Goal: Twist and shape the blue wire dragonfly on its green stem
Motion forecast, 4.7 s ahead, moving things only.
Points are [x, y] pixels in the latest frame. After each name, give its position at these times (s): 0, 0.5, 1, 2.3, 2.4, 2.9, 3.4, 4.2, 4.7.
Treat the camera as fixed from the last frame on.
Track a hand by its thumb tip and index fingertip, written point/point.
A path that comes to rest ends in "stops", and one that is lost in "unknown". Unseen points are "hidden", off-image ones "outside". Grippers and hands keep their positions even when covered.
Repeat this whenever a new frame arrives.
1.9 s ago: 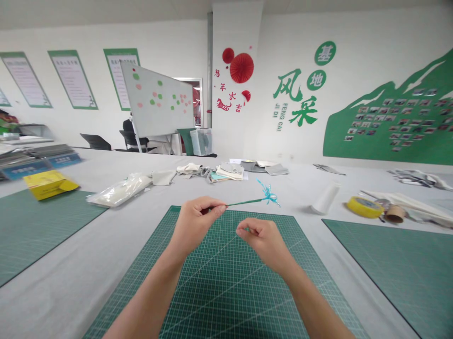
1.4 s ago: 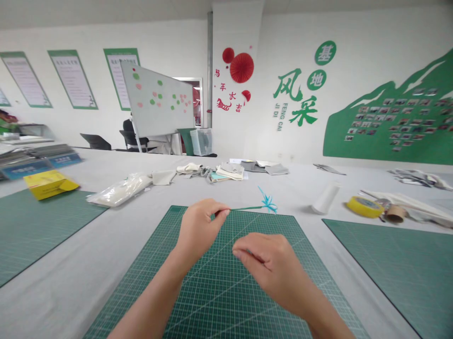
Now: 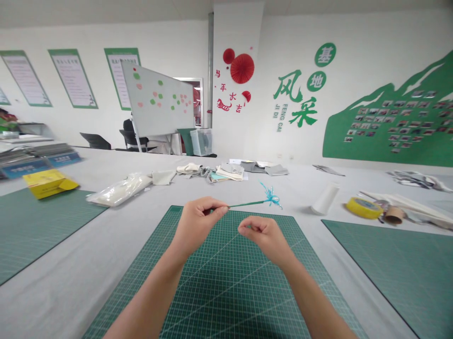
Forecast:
blue wire dragonfly on green stem: [263, 202] [260, 203] [272, 248] [263, 205] [263, 209] [276, 254] [283, 236] [265, 212] [281, 272]
left hand: [226, 208]/[229, 211] [226, 209]/[230, 211] [242, 233]/[245, 240] [227, 210]/[232, 213] [229, 213]/[234, 215] [243, 235]/[245, 243] [237, 222]/[242, 227] [231, 215]/[236, 217] [248, 243]/[250, 254]
right hand: [241, 228]/[240, 234] [240, 244]/[234, 257] [267, 228]/[259, 232] [241, 246]/[235, 255] [244, 246]/[238, 255] [272, 222]/[266, 225] [249, 223]/[249, 226] [246, 246]/[239, 257] [274, 219]/[268, 224]

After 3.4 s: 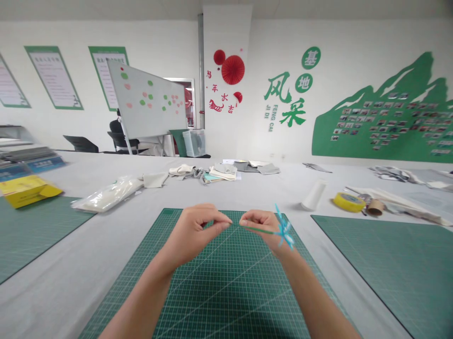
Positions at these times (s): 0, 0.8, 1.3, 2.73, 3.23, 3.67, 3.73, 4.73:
blue wire dragonfly on green stem: [272, 233] [255, 210] [272, 268] [246, 193] [252, 197] [254, 199] [255, 199] [260, 210]
left hand: [228, 222]/[233, 227] [223, 215]/[228, 217] [239, 242]/[242, 253] [214, 206]/[217, 204] [218, 209]/[222, 207] [219, 210]/[224, 209] [220, 210]/[225, 209] [225, 215]/[228, 218]
right hand: [241, 222]/[241, 225] [237, 245]/[231, 256] [264, 217]/[259, 222] outside unknown

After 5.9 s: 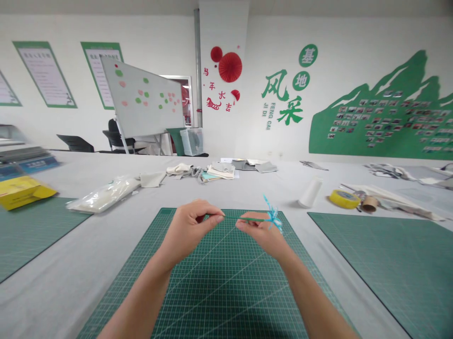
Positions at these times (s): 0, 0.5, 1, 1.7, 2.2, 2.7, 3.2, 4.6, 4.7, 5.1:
blue wire dragonfly on green stem: [265, 220] [248, 199] [256, 219] [273, 277] [253, 205] [251, 205] [264, 246] [247, 198] [249, 199] [255, 202]
left hand: [222, 217]/[224, 219] [214, 208]/[217, 210] [225, 219]/[228, 222] [236, 244]/[238, 253] [217, 210]/[219, 212] [216, 210]/[220, 213] [234, 232]/[236, 238] [211, 207]/[217, 206] [213, 208]/[219, 208] [220, 212]/[226, 211]

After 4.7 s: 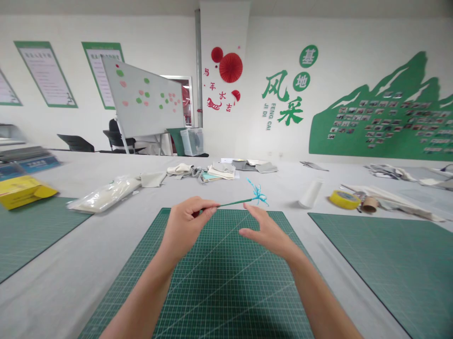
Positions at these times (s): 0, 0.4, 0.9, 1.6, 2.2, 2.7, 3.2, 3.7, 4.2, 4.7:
blue wire dragonfly on green stem: [251, 200] [257, 203] [258, 207] [264, 253] [263, 212] [255, 204] [260, 222] [268, 263] [256, 202] [254, 207]
left hand: [215, 209]/[221, 208] [222, 212]/[227, 211] [224, 214]/[227, 215] [233, 232]/[237, 239] [222, 213]/[224, 215] [218, 209]/[223, 211] [227, 220]/[233, 223] [233, 236]/[238, 242] [219, 209]/[221, 210] [220, 211]/[224, 211]
right hand: [243, 233]/[243, 207] [234, 225]/[226, 225] [235, 230]/[227, 233] [256, 218]/[252, 220] [236, 227]/[235, 233] [229, 244]/[223, 254] [248, 235]/[240, 240] [261, 215]/[259, 220] [231, 234]/[230, 241] [230, 252]/[227, 265]

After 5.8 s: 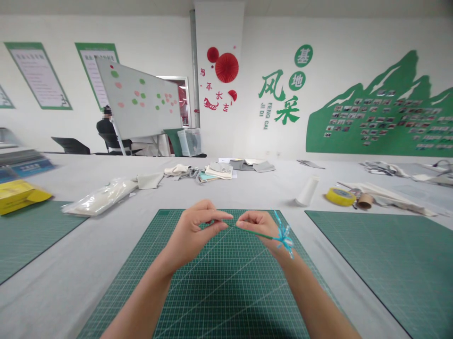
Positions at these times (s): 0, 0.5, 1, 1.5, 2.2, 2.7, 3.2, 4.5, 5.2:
blue wire dragonfly on green stem: [273, 238] [258, 216] [253, 207] [254, 220] [278, 264] [249, 201] [254, 221] [248, 203] [251, 248]
left hand: [225, 223]/[232, 222] [220, 214]/[227, 215] [217, 211]/[223, 212] [221, 216]/[226, 219] [228, 231]/[230, 234] [214, 208]/[216, 208] [227, 224]/[231, 229] [213, 208]/[216, 209] [228, 230]/[230, 239]
right hand: [238, 223]/[239, 228] [222, 236]/[223, 210] [230, 232]/[221, 231] [235, 231]/[227, 230] [244, 217]/[244, 222] [224, 240]/[220, 249] [242, 232]/[234, 238] [226, 238]/[225, 246] [248, 221]/[243, 228]

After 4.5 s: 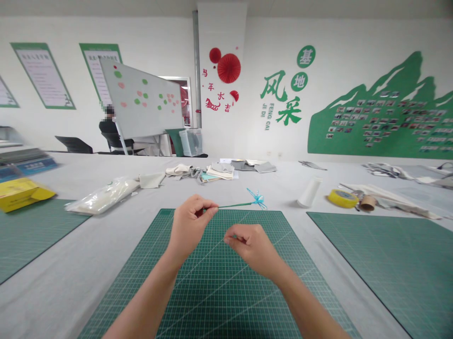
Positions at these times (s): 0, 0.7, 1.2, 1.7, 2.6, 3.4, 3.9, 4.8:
blue wire dragonfly on green stem: [250, 203] [252, 248] [277, 287] [251, 204] [280, 285] [260, 211] [255, 222] [253, 234]
left hand: [216, 208]/[218, 209] [230, 230]/[232, 239] [233, 241]/[236, 246] [217, 210]/[220, 211] [241, 245]/[244, 251] [218, 215]/[223, 214] [223, 230]/[228, 230] [228, 244]/[232, 244]
right hand: [228, 238]/[227, 246] [251, 222]/[246, 229] [244, 221]/[244, 226] [225, 241]/[224, 251] [253, 216]/[251, 221] [253, 229]/[251, 232] [252, 246]/[243, 226] [233, 249]/[230, 256]

